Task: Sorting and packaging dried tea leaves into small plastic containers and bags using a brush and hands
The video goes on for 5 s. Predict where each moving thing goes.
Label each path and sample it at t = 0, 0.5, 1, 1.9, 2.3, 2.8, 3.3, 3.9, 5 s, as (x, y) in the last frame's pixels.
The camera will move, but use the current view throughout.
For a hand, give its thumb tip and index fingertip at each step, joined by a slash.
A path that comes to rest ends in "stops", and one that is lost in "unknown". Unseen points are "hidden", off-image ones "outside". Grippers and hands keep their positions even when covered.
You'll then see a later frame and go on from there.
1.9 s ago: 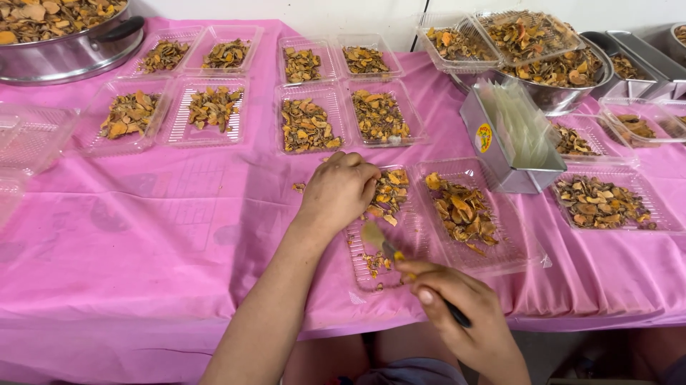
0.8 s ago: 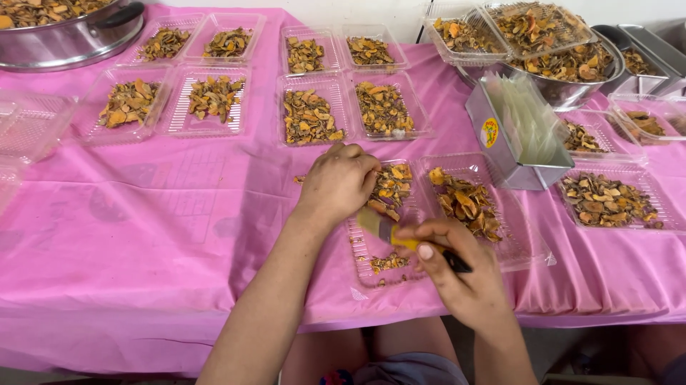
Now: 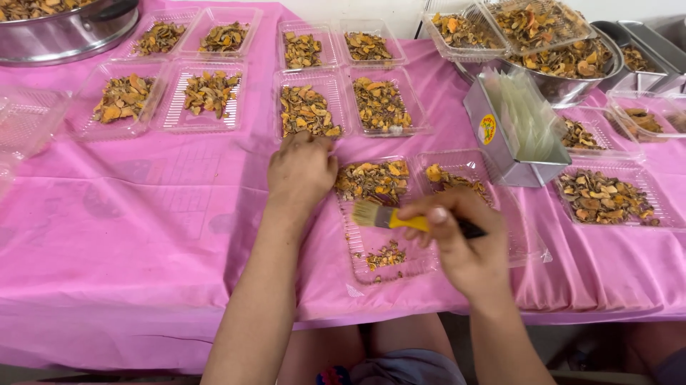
yellow-handled brush: (416, 221) (406, 214) (403, 228) (433, 229) (435, 220) (422, 203) (416, 213) (411, 227) (393, 226)
left hand: (334, 160)/(329, 155) (332, 165)/(331, 168) (330, 164)/(337, 167) (327, 164)/(336, 170) (330, 164)/(336, 169) (329, 164)/(336, 168) (329, 163)/(335, 166) stops
right hand: (429, 206)/(404, 210) (417, 191)/(397, 205) (405, 198)/(394, 222) (449, 191)/(420, 223) (456, 174)/(422, 207) (430, 166)/(409, 191) (437, 182)/(405, 201) (406, 200)/(400, 221) (396, 200)/(386, 223)

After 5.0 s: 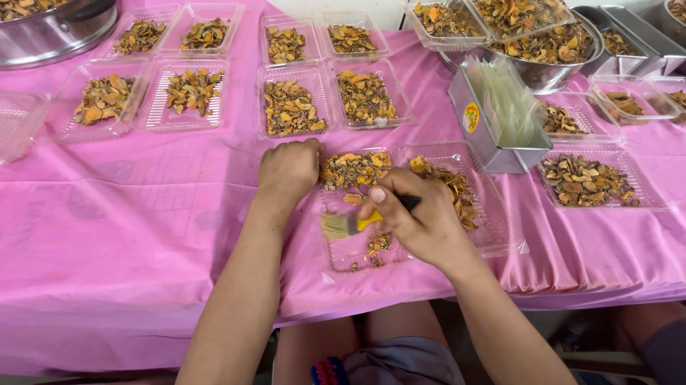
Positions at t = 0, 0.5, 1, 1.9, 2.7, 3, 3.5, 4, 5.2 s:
yellow-handled brush: (372, 216) (387, 214) (393, 221) (534, 199) (538, 212) (456, 268) (468, 280) (507, 277) (490, 286)
left hand: (312, 154)/(320, 156) (314, 154)/(319, 155) (317, 154)/(321, 157) (383, 264)/(387, 227) (389, 226)/(393, 223) (379, 218)/(384, 208) (381, 209)/(388, 203) (356, 178)/(362, 172) (373, 266)/(366, 242)
right hand: (373, 189)/(366, 213) (382, 184)/(378, 205) (406, 197)/(393, 219) (613, 197)/(577, 205) (618, 217)/(581, 222) (516, 315)/(495, 302) (521, 316)/(501, 315) (566, 307)/(546, 314) (542, 313)/(525, 317)

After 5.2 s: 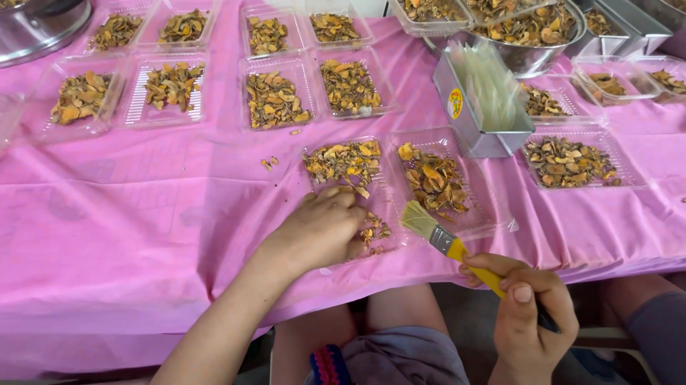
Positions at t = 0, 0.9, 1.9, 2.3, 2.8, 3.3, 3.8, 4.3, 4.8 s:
yellow-handled brush: (473, 264) (477, 255) (503, 251) (549, 209) (544, 215) (540, 215) (541, 219) (543, 218) (473, 229)
left hand: (361, 252)/(353, 229) (383, 204)/(387, 200) (350, 133)/(353, 132) (336, 148)/(342, 148) (346, 233)/(336, 227) (356, 238)/(355, 226) (363, 233)/(362, 230) (364, 214)/(352, 215) (375, 168)/(382, 168)
right hand: (521, 288)/(506, 293) (531, 293)/(513, 291) (566, 290)/(543, 290) (613, 231)/(588, 232) (606, 229)/(580, 232) (604, 229)/(578, 230) (603, 232)/(576, 236) (606, 233)/(579, 234) (532, 265)/(517, 259)

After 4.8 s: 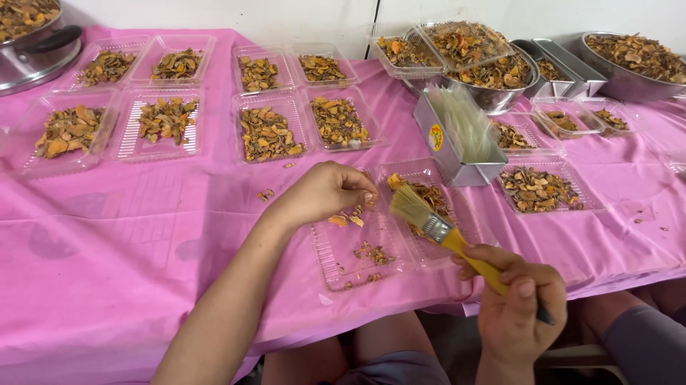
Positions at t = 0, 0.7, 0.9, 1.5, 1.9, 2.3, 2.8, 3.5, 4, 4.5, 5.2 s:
yellow-handled brush: (467, 253) (437, 252) (462, 253) (472, 260) (443, 280) (473, 278) (489, 282) (444, 279) (475, 275) (473, 286) (473, 286)
left hand: (370, 197)/(377, 198) (358, 179)/(365, 170) (335, 171)/(337, 173) (342, 189)/(344, 183) (352, 260)/(348, 251) (372, 262)/(373, 250) (364, 258)/(358, 259) (385, 215)/(395, 209) (389, 208)/(394, 204) (337, 186)/(339, 185) (350, 258)/(353, 247)
right hand: (525, 285)/(509, 280) (479, 277)/(466, 279) (510, 283)/(496, 282) (524, 287)/(510, 291) (473, 299)/(466, 303) (522, 300)/(505, 309) (541, 303)/(526, 312) (481, 312)/(469, 310) (531, 327)/(516, 319) (523, 316)/(505, 318) (515, 312)/(500, 314)

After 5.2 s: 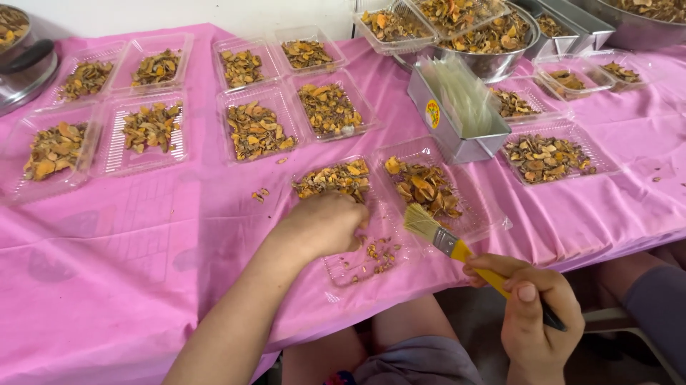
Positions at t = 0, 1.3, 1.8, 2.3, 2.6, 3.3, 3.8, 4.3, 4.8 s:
yellow-handled brush: (478, 263) (491, 265) (495, 266) (505, 266) (507, 266) (502, 248) (483, 246) (447, 237) (461, 247)
left hand: (352, 245)/(354, 233) (353, 232)/(358, 222) (356, 247)/(345, 248) (356, 228)/(361, 232) (360, 250)/(340, 237) (375, 187)/(370, 195) (362, 211)/(368, 208) (366, 177)/(375, 157) (334, 145)/(335, 128)
right hand: (524, 286)/(509, 288) (545, 286)/(528, 297) (552, 286)/(535, 297) (563, 288)/(547, 301) (561, 285)/(544, 291) (552, 312)/(541, 287) (527, 297)/(506, 284) (481, 275)/(456, 263) (505, 282)/(479, 270)

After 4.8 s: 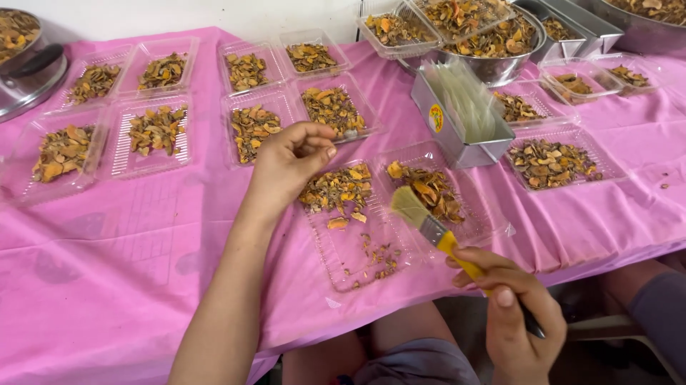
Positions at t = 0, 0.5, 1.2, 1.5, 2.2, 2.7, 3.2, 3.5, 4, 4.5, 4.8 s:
yellow-handled brush: (461, 258) (468, 260) (434, 254) (449, 254) (436, 253) (448, 250) (454, 251) (480, 242) (477, 243) (415, 244) (418, 247)
left hand: (336, 152)/(336, 136) (327, 167)/(343, 160) (339, 216)/(340, 215) (341, 217)/(340, 219) (323, 163)/(316, 173) (324, 154)/(310, 166) (317, 156)/(317, 156) (326, 174)/(329, 187) (350, 215)/(364, 212) (334, 204)/(325, 213) (332, 200)/(323, 201)
right hand: (504, 295)/(479, 282) (509, 296)/(487, 285) (456, 286)/(436, 279) (473, 286)/(454, 280) (459, 280)/(440, 279) (472, 278)/(452, 278) (479, 281)/(458, 277) (497, 279)/(488, 268) (499, 278)/(485, 270) (421, 276)/(416, 280) (425, 277)/(423, 282)

